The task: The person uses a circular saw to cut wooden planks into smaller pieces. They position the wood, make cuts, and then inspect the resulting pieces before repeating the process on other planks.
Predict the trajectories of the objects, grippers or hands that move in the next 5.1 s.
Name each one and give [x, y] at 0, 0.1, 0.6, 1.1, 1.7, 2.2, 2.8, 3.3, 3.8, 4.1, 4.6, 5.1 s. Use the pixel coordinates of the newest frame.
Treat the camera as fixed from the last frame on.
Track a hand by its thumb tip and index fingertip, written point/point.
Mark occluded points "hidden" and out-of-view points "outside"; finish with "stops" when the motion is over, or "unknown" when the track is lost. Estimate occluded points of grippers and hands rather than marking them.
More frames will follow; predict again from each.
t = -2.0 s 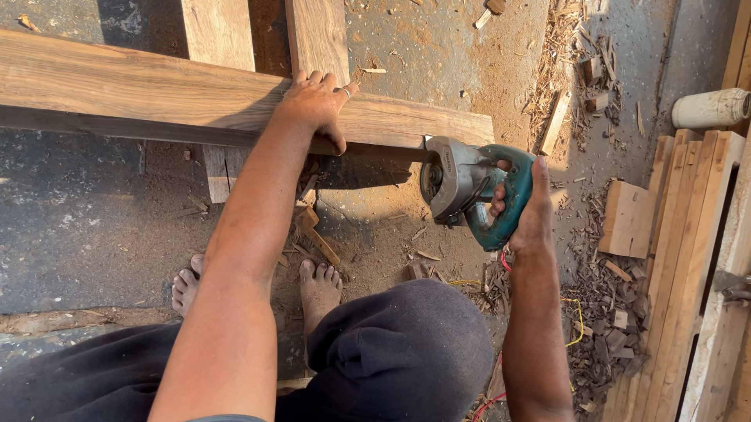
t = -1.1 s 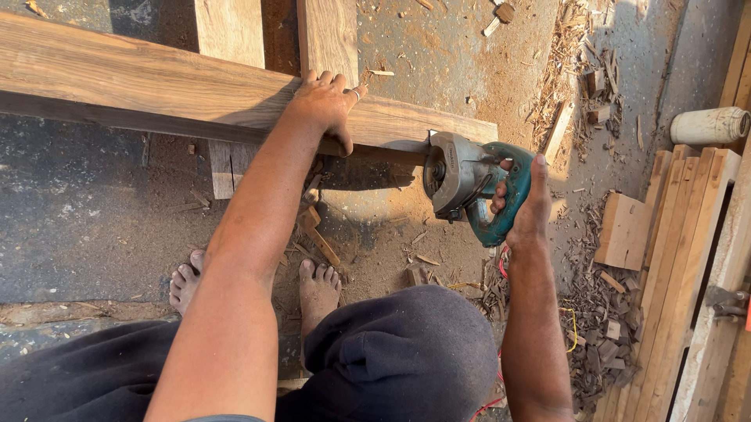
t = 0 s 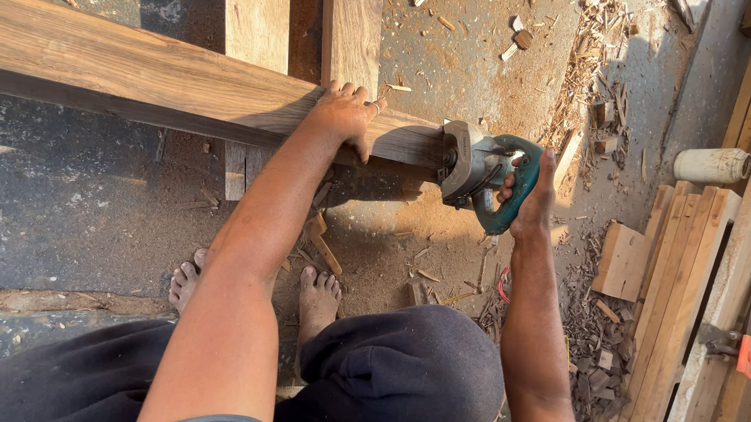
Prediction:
teal and grey circular saw: [485, 173] [485, 171] [481, 158] [484, 141] [484, 135] [483, 138] [481, 148] [472, 216] [482, 236] [482, 231] [480, 220] [484, 210]
long thick wooden beam: [235, 94] [234, 95] [232, 97] [230, 96] [229, 97] [228, 97] [236, 105] [259, 111] [274, 82] [268, 53] [265, 78] [265, 82]
left hand: [360, 169]/[382, 104] [359, 168]/[381, 103] [361, 170]/[383, 101] [359, 174]/[382, 105] [358, 173]/[382, 104] [354, 175]/[381, 107] [351, 181]/[379, 115] [352, 179]/[381, 110] [367, 133]/[376, 69] [334, 121]/[343, 59] [339, 144]/[346, 82] [339, 146]/[347, 82]
right hand: [552, 153]/[516, 166] [552, 150]/[517, 163] [537, 134]/[516, 146] [516, 127]/[515, 127] [513, 120]/[515, 121] [513, 127]/[511, 126] [507, 145]/[505, 138] [496, 227]/[497, 215] [511, 248]/[509, 235] [518, 241]/[509, 229] [561, 220]/[512, 213] [561, 200]/[518, 199]

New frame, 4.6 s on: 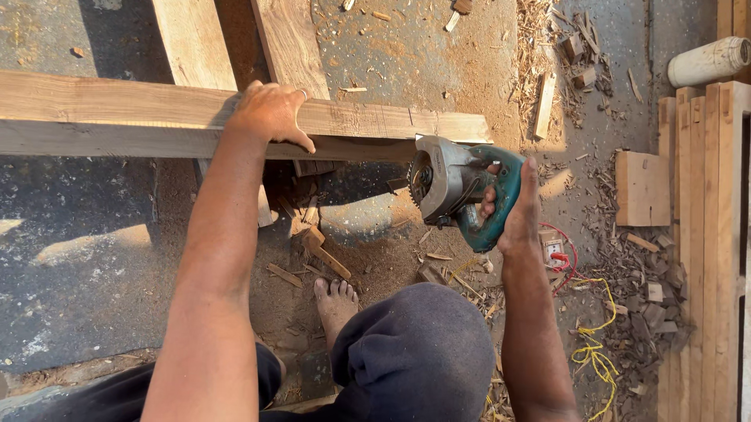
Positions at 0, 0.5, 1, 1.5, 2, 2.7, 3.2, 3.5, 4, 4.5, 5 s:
teal and grey circular saw: [461, 188] [462, 176] [463, 169] [464, 167] [466, 159] [463, 142] [460, 130] [458, 132] [476, 189] [466, 194] [461, 182]
long thick wooden beam: [229, 120] [230, 123] [229, 123] [228, 121] [231, 120] [232, 121] [232, 122] [228, 122] [223, 94] [217, 109] [220, 119]
left hand: [313, 157]/[303, 100] [314, 159]/[304, 99] [316, 159]/[309, 94] [318, 158]/[311, 96] [322, 156]/[315, 98] [324, 155]/[315, 99] [321, 156]/[315, 104] [322, 158]/[318, 100] [313, 137]/[287, 69] [279, 152]/[280, 88] [282, 168]/[285, 90]
right hand: [536, 163]/[491, 171] [528, 144]/[493, 156] [528, 135]/[492, 149] [527, 134]/[490, 148] [534, 128]/[495, 146] [527, 106]/[490, 125] [518, 92]/[491, 116] [506, 100]/[485, 115] [509, 174]/[502, 170] [497, 184]/[491, 179] [488, 173]/[485, 166]

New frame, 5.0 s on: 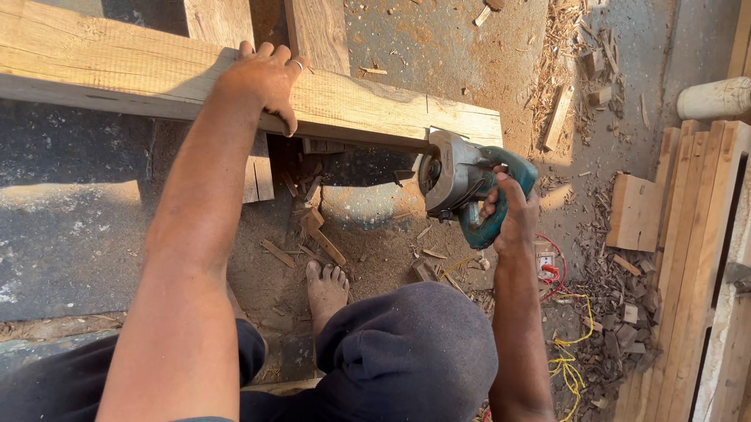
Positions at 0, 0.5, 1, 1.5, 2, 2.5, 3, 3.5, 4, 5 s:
teal and grey circular saw: [472, 183] [474, 173] [473, 158] [475, 144] [474, 135] [470, 120] [473, 212] [470, 233] [477, 229] [477, 229]
long thick wooden beam: [229, 80] [229, 79] [226, 76] [224, 77] [223, 78] [219, 79] [227, 89] [212, 90] [205, 92] [294, 68]
left hand: [288, 142]/[302, 60] [291, 145]/[301, 59] [292, 146]/[305, 64] [291, 141]/[305, 63] [292, 140]/[308, 63] [294, 143]/[310, 61] [288, 144]/[308, 62] [263, 157]/[294, 93] [246, 171]/[285, 110] [328, 124]/[268, 94]
right hand: [501, 178]/[498, 170] [504, 163]/[501, 158] [505, 146]/[502, 145] [504, 131]/[503, 131] [504, 123]/[506, 124] [499, 112]/[498, 106] [507, 220]/[505, 218] [508, 238]/[496, 239] [536, 246]/[538, 254] [356, 229]/[379, 188]

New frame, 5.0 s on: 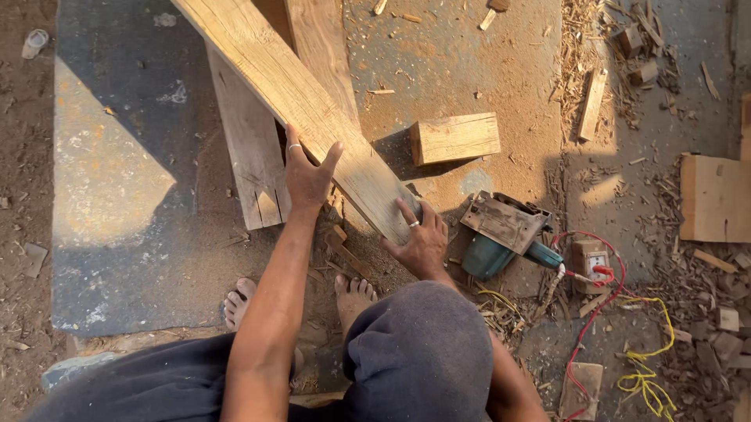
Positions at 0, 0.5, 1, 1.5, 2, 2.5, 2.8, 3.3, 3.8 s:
long thick wooden beam: [299, 103] [346, 106] [334, 124] [334, 124] [334, 124] [334, 124] [334, 124] [338, 125] [335, 149]
small wooden marking gauge: [349, 254] [349, 254] [349, 254] [361, 256] [403, 175] [387, 244] [387, 262] [407, 258] [364, 198]
left hand: [340, 147]/[288, 129] [343, 143]/[315, 120] [302, 166]/[288, 157] [322, 187]/[324, 184] [332, 204]/[337, 202] [392, 227]/[391, 213] [387, 253]/[395, 239] [346, 159]/[332, 162] [319, 192]/[337, 190]
right hand: [382, 243]/[399, 201] [355, 244]/[376, 202] [378, 131]/[393, 111] [351, 255]/[356, 237] [430, 191]/[429, 184] [400, 240]/[400, 224] [393, 273]/[392, 239] [415, 270]/[411, 273] [379, 210]/[380, 189]

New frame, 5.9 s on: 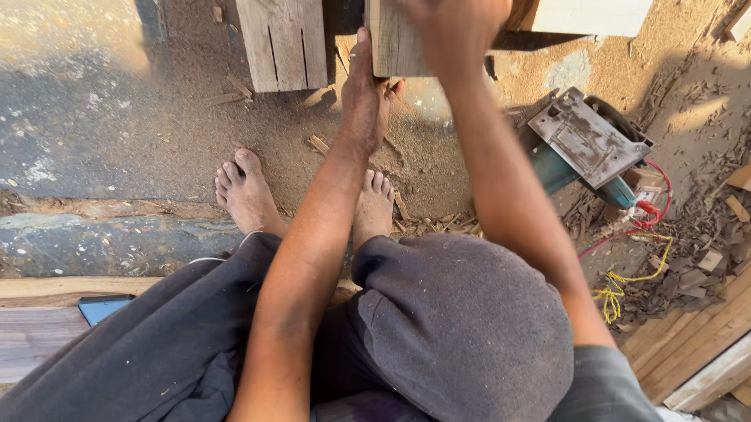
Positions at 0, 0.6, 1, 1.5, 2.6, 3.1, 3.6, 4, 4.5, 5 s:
teal and grey circular saw: [587, 147] [587, 147] [587, 147] [587, 147] [587, 139] [516, 65] [512, 62] [513, 58] [516, 49] [505, 44]
long thick wooden beam: [397, 41] [392, 36] [416, 24] outside outside outside outside outside outside outside
small wooden marking gauge: hidden [419, 18] [402, 173] [402, 181] stops
left hand: [364, 45]/[378, 39] [364, 30]/[375, 29] [393, 66]/[358, 27] outside outside outside outside outside outside outside

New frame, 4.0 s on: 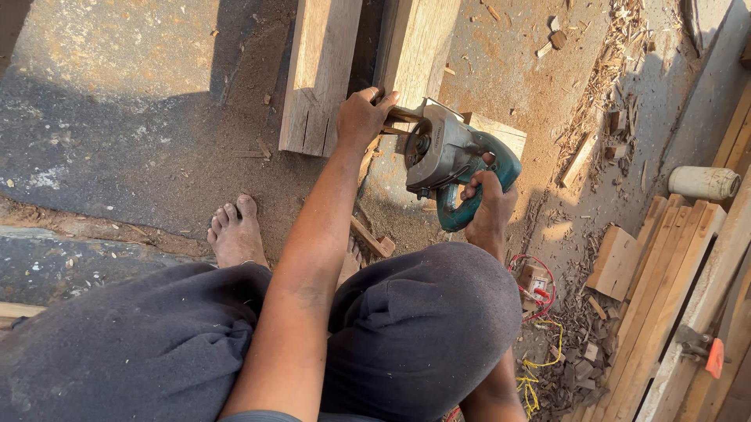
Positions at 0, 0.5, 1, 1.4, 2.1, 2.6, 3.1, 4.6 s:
teal and grey circular saw: [456, 162] [457, 158] [450, 155] [450, 150] [453, 141] [456, 136] [458, 126] [441, 152]
long thick wooden beam: [420, 56] [424, 55] [425, 52] [427, 45] [431, 38] [430, 39] [433, 37] [426, 59]
left hand: [398, 95]/[377, 94] [402, 97]/[379, 95] [404, 95]/[382, 94] [407, 96]/[389, 98] [412, 92]/[389, 84] [412, 94]/[394, 84] [412, 94]/[393, 85] [399, 72]/[388, 76]
right hand: [481, 173]/[486, 155] [483, 173]/[488, 155] [476, 175]/[482, 161] [477, 171]/[483, 163] [486, 159]/[490, 151] [489, 154]/[494, 147] [493, 145]/[497, 133] [475, 176]/[480, 160]

